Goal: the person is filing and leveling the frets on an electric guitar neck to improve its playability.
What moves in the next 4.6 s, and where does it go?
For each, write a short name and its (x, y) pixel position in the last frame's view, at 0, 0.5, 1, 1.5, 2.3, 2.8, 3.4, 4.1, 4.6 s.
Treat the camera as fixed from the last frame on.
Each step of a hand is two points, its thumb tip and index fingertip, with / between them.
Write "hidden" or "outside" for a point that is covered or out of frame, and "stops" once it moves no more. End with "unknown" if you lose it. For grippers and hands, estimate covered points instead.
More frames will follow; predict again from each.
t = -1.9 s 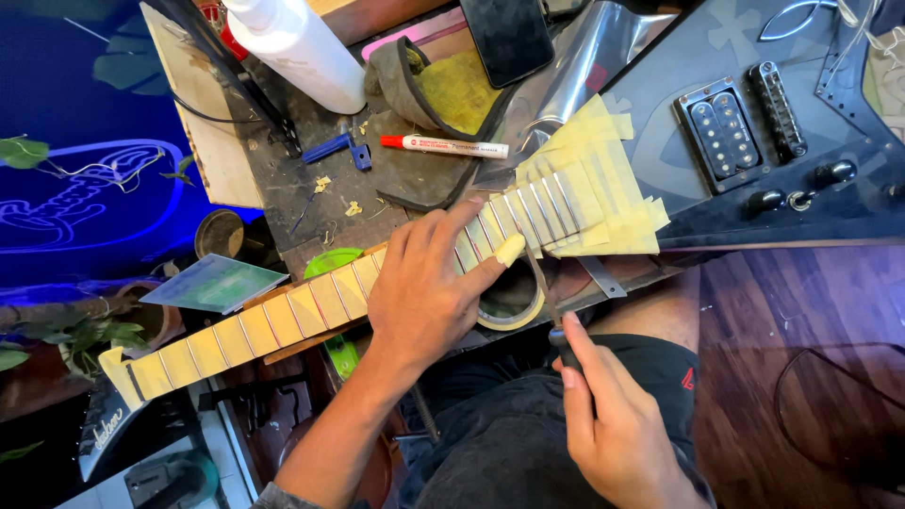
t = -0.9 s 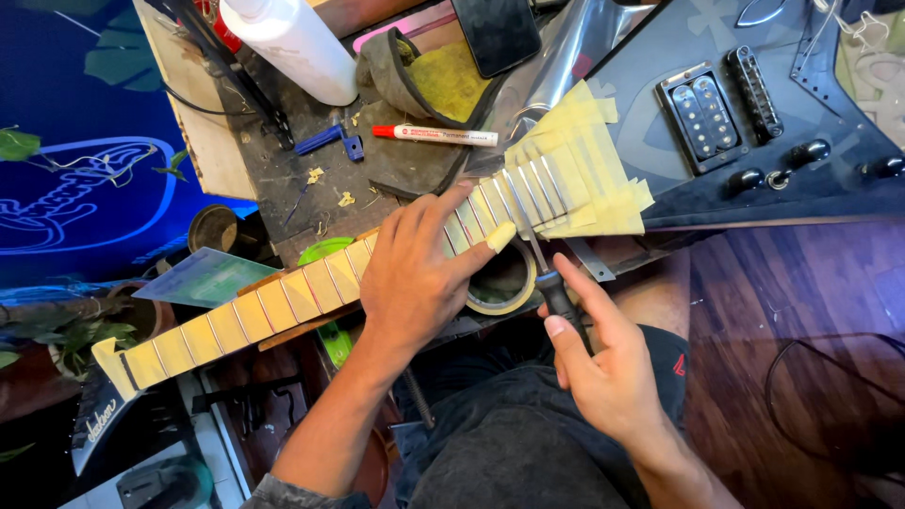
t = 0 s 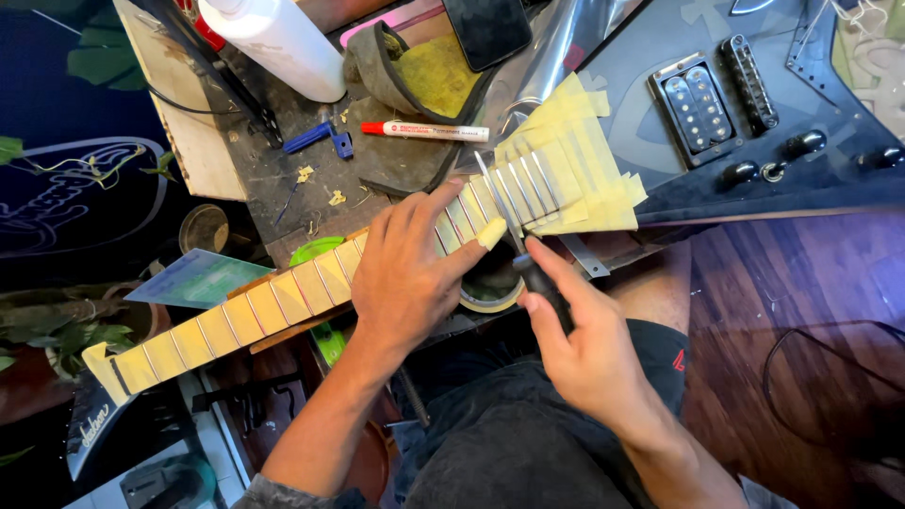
fret file with black and blue handle: (522, 256) (536, 293) (548, 317) (527, 271) (543, 301) (540, 281) (546, 308) (552, 316) (572, 292)
left hand: (462, 252)/(481, 249) (454, 252)/(475, 250) (458, 252)/(496, 236) (459, 261)/(491, 242) (463, 250)/(480, 248) (459, 254)/(479, 251) (459, 261)/(481, 258) (456, 254)/(488, 242) (496, 257)/(482, 235)
right hand: (533, 299)/(532, 242) (553, 338)/(546, 282) (561, 364)/(557, 307) (531, 320)/(525, 265) (562, 346)/(554, 289) (556, 325)/(553, 267) (559, 350)/(555, 296) (569, 361)/(566, 304) (590, 344)/(587, 284)

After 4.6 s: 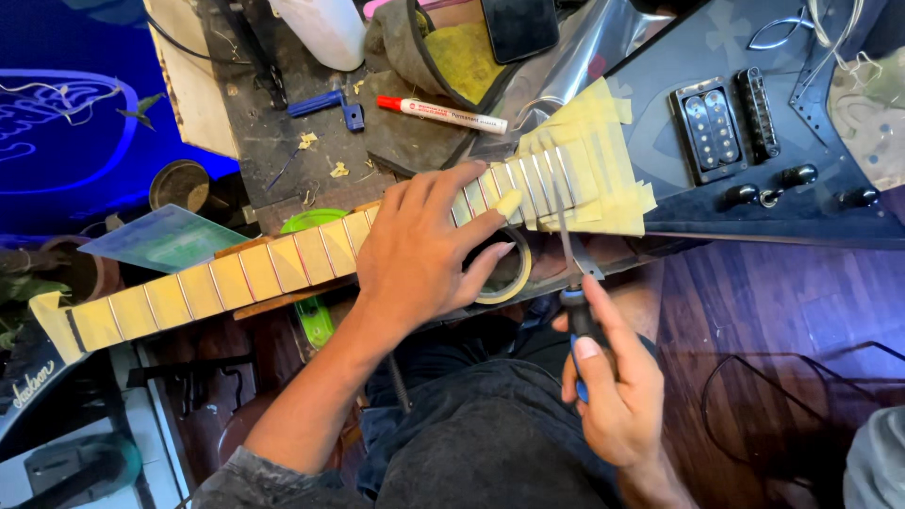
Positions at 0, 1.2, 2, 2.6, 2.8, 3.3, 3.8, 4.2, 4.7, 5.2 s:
fret file with black and blue handle: (573, 288) (550, 285) (535, 233) (568, 267) (542, 287) (524, 221) (558, 218) (546, 284) (531, 225) (528, 224)
left hand: (506, 245)/(495, 221) (474, 233)/(495, 215) (477, 233)/(496, 216) (482, 229)/(476, 232) (481, 223)/(480, 231) (487, 224)/(483, 211) (489, 229)/(484, 224) (481, 225)/(492, 224) (482, 223)/(494, 218) (483, 225)/(502, 210)
right hand: (586, 340)/(587, 282) (546, 344)/(550, 288) (534, 300)/(532, 234) (567, 320)/(578, 260) (541, 335)/(545, 285) (522, 276)/(521, 208) (554, 274)/(571, 204) (544, 336)/(547, 283) (532, 284)/(535, 216) (535, 274)/(539, 210)

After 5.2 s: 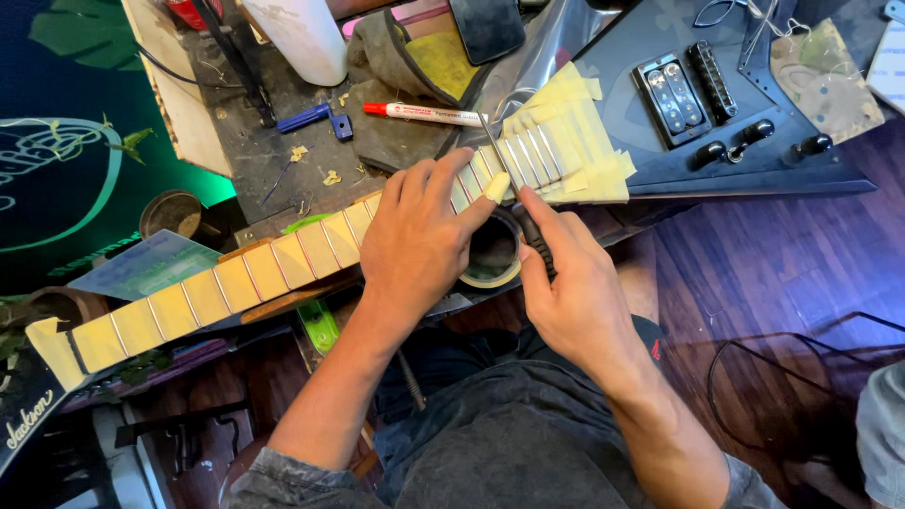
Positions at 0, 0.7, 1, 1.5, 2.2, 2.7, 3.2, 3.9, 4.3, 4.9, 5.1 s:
fret file with black and blue handle: (518, 202) (536, 261) (544, 271) (528, 228) (547, 271) (542, 259) (541, 264) (576, 217) (540, 265) (545, 269) (531, 238)
left hand: (474, 209)/(491, 193) (474, 213)/(472, 216) (468, 211)/(474, 218) (468, 209)/(480, 207) (468, 211)/(483, 213) (461, 216)/(492, 204) (461, 209)/(489, 205) (479, 209)/(469, 212) (475, 208)/(475, 214) (461, 210)/(483, 202) (466, 208)/(491, 193)
right hand: (530, 249)/(526, 188) (544, 315)/(536, 260) (548, 325)/(540, 276) (537, 292)/(524, 226) (550, 317)/(553, 264) (548, 300)/(548, 242) (555, 320)/(531, 262) (571, 265)/(583, 205) (546, 313)/(542, 263) (548, 320)/(546, 270) (539, 279)/(538, 222)

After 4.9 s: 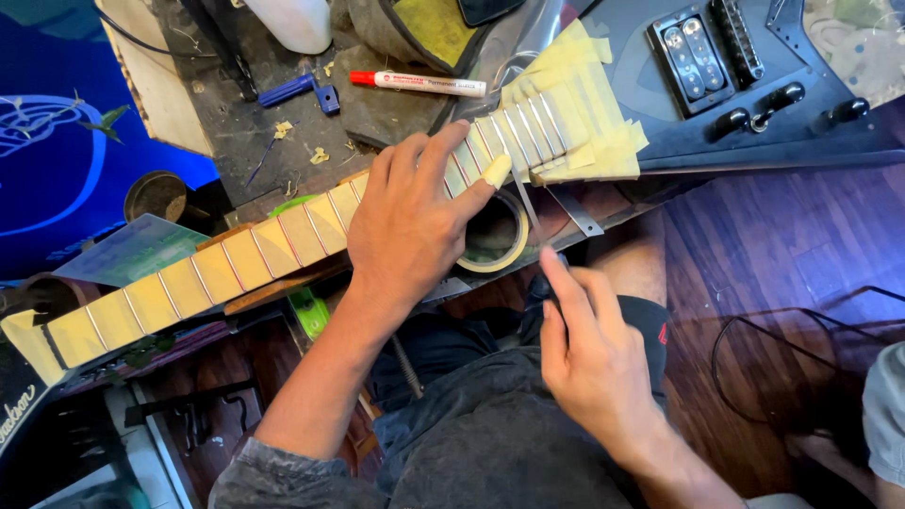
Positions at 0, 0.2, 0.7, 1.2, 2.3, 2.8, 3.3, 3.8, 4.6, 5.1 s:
fret file with black and blue handle: (547, 253) (531, 220) (527, 206) (564, 254) (529, 217) (541, 228) (519, 191) (515, 176) (529, 202) (512, 178)
left hand: (456, 191)/(480, 181) (461, 188)/(489, 171) (465, 194)/(482, 179) (477, 188)/(470, 191) (454, 206)/(491, 187) (461, 197)/(484, 199) stops
right hand: (550, 306)/(547, 254) (540, 264)/(539, 203) (536, 251)/(538, 193) (588, 292)/(574, 237) (551, 249)/(531, 205) (566, 263)/(545, 216) (539, 223)/(516, 180) (538, 207)/(511, 167) (550, 231)/(527, 188) (535, 216)/(515, 168)

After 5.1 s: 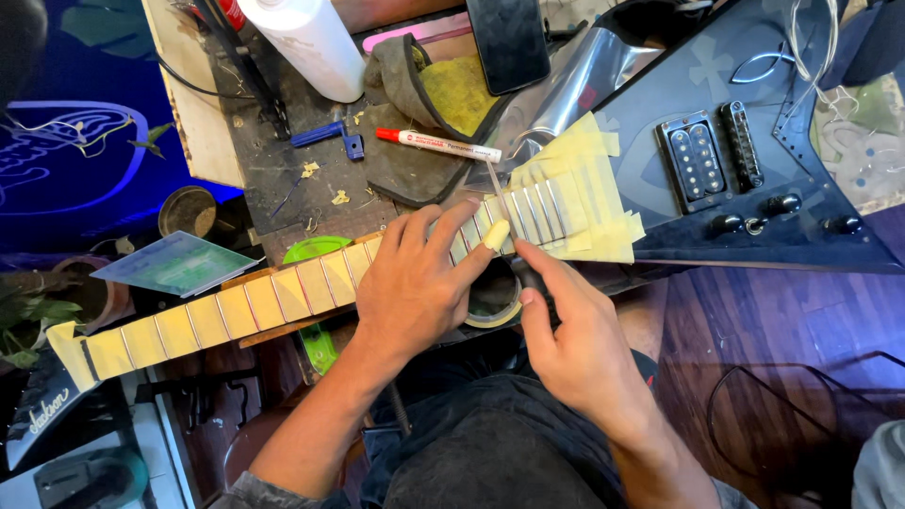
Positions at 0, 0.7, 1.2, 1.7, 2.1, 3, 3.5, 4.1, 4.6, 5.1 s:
fret file with black and blue handle: (515, 253) (549, 337) (536, 276) (525, 273) (526, 277) (531, 293) (566, 286) (542, 317) (533, 299) (542, 291)
left hand: (461, 263)/(479, 247) (463, 273)/(489, 264) (470, 258)/(479, 267) (471, 261)/(500, 256) (468, 267)/(506, 251) (459, 260)/(489, 247) (490, 265)/(483, 206) (476, 282)/(482, 263) (454, 273)/(483, 258) (460, 271)/(484, 257)
right hand: (531, 293)/(519, 243) (565, 375)/(550, 326) (556, 309)/(539, 263) (542, 303)/(525, 256) (543, 307)/(527, 263) (543, 328)/(534, 278) (579, 321)/(572, 272) (552, 355)/(546, 303) (547, 332)/(536, 284) (554, 328)/(545, 280)

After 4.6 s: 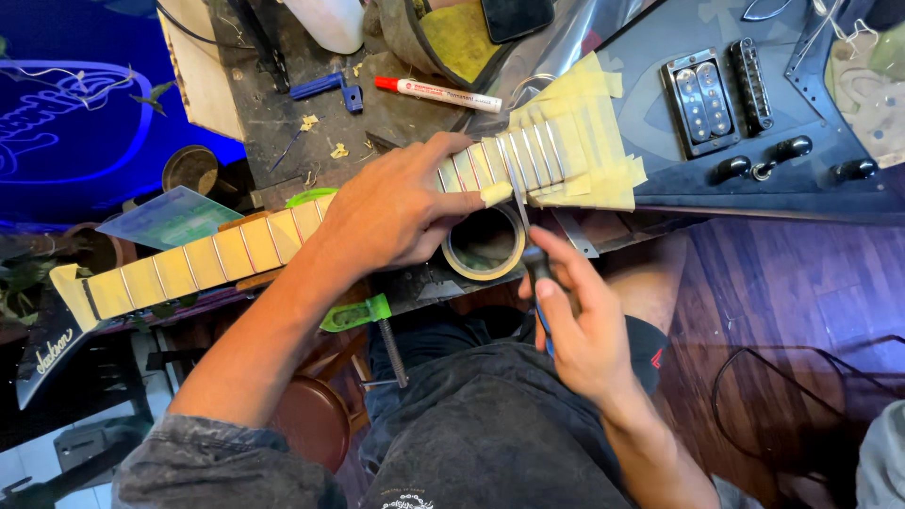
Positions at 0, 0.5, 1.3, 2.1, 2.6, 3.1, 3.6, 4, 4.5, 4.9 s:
fret file with black and blue handle: (532, 247) (540, 239) (539, 264) (520, 223) (524, 229) (518, 227) (511, 207) (518, 215) (528, 233) (534, 277)
left hand: (452, 221)/(481, 207) (458, 219)/(482, 204) (460, 219)/(482, 205) (460, 217)/(486, 197) (466, 214)/(471, 196) (465, 218)/(476, 207) (463, 215)/(470, 190) (468, 212)/(470, 189) (463, 216)/(469, 197) (458, 220)/(495, 203)
right hand: (545, 279)/(535, 233) (552, 276)/(543, 227) (552, 304)/(535, 250) (525, 265)/(526, 209) (528, 274)/(526, 217) (524, 271)/(519, 213) (516, 250)/(514, 193) (522, 268)/(522, 207) (533, 292)/(519, 226) (535, 334)/(534, 280)

